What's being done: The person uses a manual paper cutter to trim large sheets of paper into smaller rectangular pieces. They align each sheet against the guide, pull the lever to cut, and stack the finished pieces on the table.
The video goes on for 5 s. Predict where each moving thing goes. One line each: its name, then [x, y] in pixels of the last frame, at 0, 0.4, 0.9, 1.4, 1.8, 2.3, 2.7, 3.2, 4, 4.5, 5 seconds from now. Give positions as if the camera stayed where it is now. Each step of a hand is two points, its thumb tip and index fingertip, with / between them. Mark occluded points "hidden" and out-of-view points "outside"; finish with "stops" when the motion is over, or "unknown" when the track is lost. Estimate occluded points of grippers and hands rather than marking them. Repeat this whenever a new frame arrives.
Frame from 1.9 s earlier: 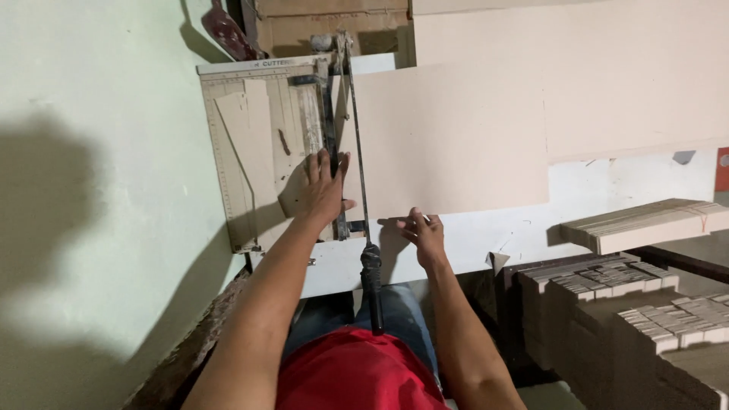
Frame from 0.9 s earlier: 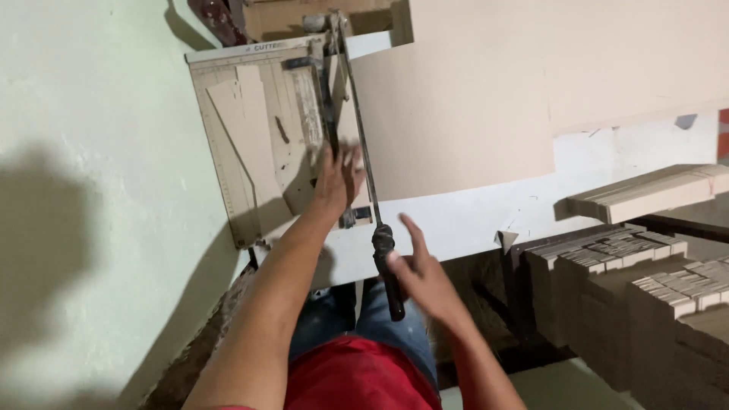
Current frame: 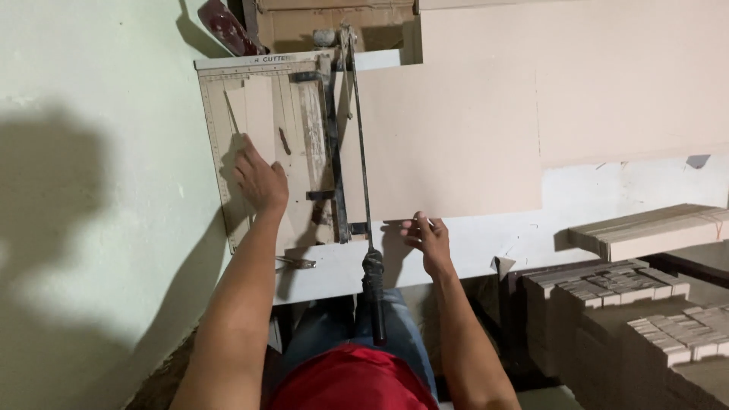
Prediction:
beige paper sheet: [440, 141] [442, 140] [450, 143] [450, 143] [440, 159] [432, 145] [441, 143] [441, 143] [423, 148] [433, 148] [433, 148]
beige paper strip: [261, 137] [263, 155] hidden hidden hidden hidden hidden hidden hidden hidden hidden
beige paper strip: hidden hidden [351, 146] [336, 157] [259, 153] hidden hidden hidden hidden hidden hidden
beige paper strip: hidden hidden hidden hidden hidden hidden [352, 149] [319, 158] hidden hidden hidden
beige paper strip: hidden hidden hidden hidden hidden hidden hidden hidden hidden [352, 153] [287, 150]
left hand: [279, 165]/[247, 139] [356, 211]/[346, 156] [350, 210]/[347, 157] [349, 223]/[343, 231] [301, 212]/[307, 199] [353, 215]/[347, 162] [351, 211]/[347, 162] [341, 227]/[336, 227] [354, 213]/[346, 163] [354, 214]/[349, 161] [328, 226]/[328, 226]
right hand: [420, 214]/[415, 217] [412, 214]/[411, 226] [367, 279]/[378, 243] [426, 222]/[430, 225] [428, 223]/[427, 229] [385, 241]/[394, 233] [370, 279]/[382, 246] [433, 218]/[438, 221] [390, 234]/[397, 232] [365, 282]/[383, 248] [429, 218]/[434, 224]

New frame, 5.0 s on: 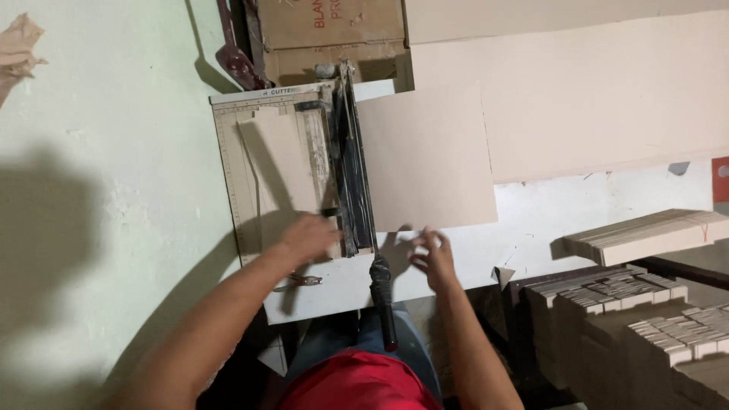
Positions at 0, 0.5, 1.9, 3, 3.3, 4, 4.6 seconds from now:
beige paper sheet: [426, 159] [410, 162] [418, 161] [398, 164] [396, 166] [406, 162] [390, 172]
beige paper strip: hidden hidden hidden hidden hidden [347, 166] [268, 173]
left hand: [329, 239]/[329, 239] [359, 224]/[348, 180] [343, 240]/[339, 240] [352, 223]/[345, 177] [350, 230]/[346, 176] [357, 229]/[348, 241] [341, 221]/[339, 189]
right hand: [424, 226]/[430, 232] [412, 225]/[410, 230] [374, 227]/[369, 217] [405, 226]/[402, 239] [348, 301]/[380, 254] [400, 251]/[398, 252] [407, 231]/[406, 239]

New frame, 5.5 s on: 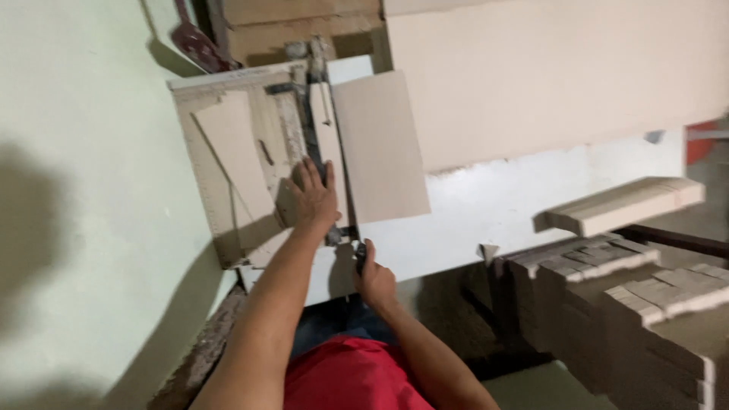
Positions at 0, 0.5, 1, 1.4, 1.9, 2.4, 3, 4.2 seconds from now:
beige paper sheet: [380, 146] [380, 146] [386, 151] [365, 159] [365, 157] [363, 157] [374, 153] [354, 156]
beige paper strip: [330, 153] [336, 152] [300, 165] [246, 167] hidden hidden hidden hidden
left hand: [340, 219]/[331, 167] [363, 217]/[344, 164] [309, 237]/[307, 243] [270, 238]/[275, 235] [341, 212]/[329, 161] [341, 213]/[328, 160] [342, 214]/[331, 163] [338, 214]/[331, 171]
right hand: [358, 273]/[371, 244] [362, 277]/[379, 237] [429, 206]/[434, 190] [406, 216]/[412, 195] [405, 215]/[411, 193] [355, 286]/[371, 247] [356, 282]/[372, 243] [383, 203]/[386, 193]

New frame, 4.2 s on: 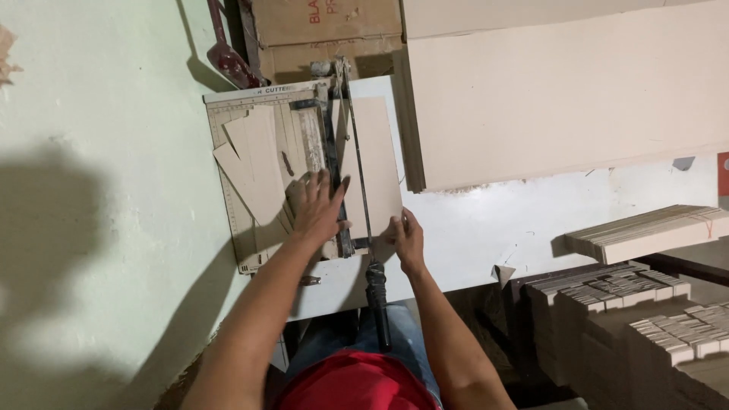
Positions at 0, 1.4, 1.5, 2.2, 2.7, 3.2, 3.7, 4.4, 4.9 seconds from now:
paper cutter blade lever with black handle: [369, 230] [369, 230] [369, 230] [369, 230] [369, 230] [369, 230] [369, 230] [368, 214] [370, 225]
beige paper sheet: [369, 167] [378, 164] [378, 164] [377, 158] [394, 186] [360, 170] [361, 165] [370, 169] [375, 168]
beige paper strip: hidden [318, 172] [283, 170] hidden hidden hidden hidden hidden hidden
left hand: [351, 224]/[345, 181] [340, 246]/[338, 251] [319, 245]/[322, 244] [283, 186]/[257, 158] [259, 173]/[252, 175] [283, 174]/[244, 162] [355, 219]/[346, 169] [352, 220]/[345, 172] [370, 233]/[368, 221]
right hand: [395, 214]/[398, 205] [388, 223]/[405, 212] [382, 221]/[407, 198] [387, 196]/[398, 188] [412, 224]/[411, 215] [382, 200]/[378, 203] [381, 196]/[378, 196] [369, 282]/[380, 253] [379, 243]/[382, 236]

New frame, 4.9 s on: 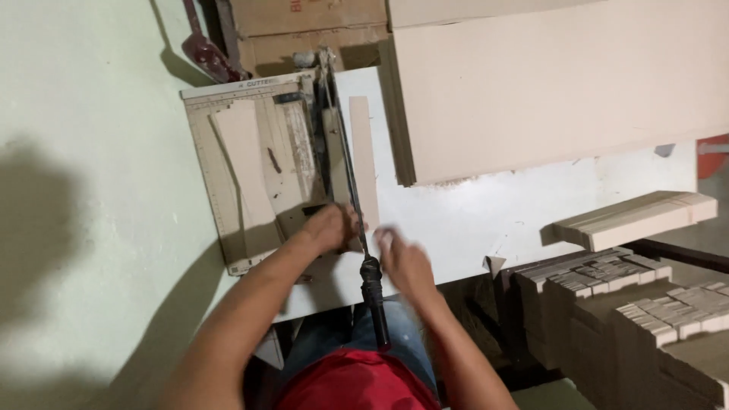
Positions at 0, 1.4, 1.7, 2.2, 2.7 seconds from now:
beige paper sheet: [364, 162] [340, 165] [342, 162] [338, 158] [341, 167]
left hand: [361, 228]/[359, 216] [338, 208]/[330, 172] [340, 214]/[333, 169] [338, 214]/[336, 163] [343, 218]/[345, 166]
right hand: [372, 240]/[374, 233] [358, 209]/[355, 204] [365, 210]/[360, 204] [361, 287]/[373, 252] [356, 290]/[381, 244]

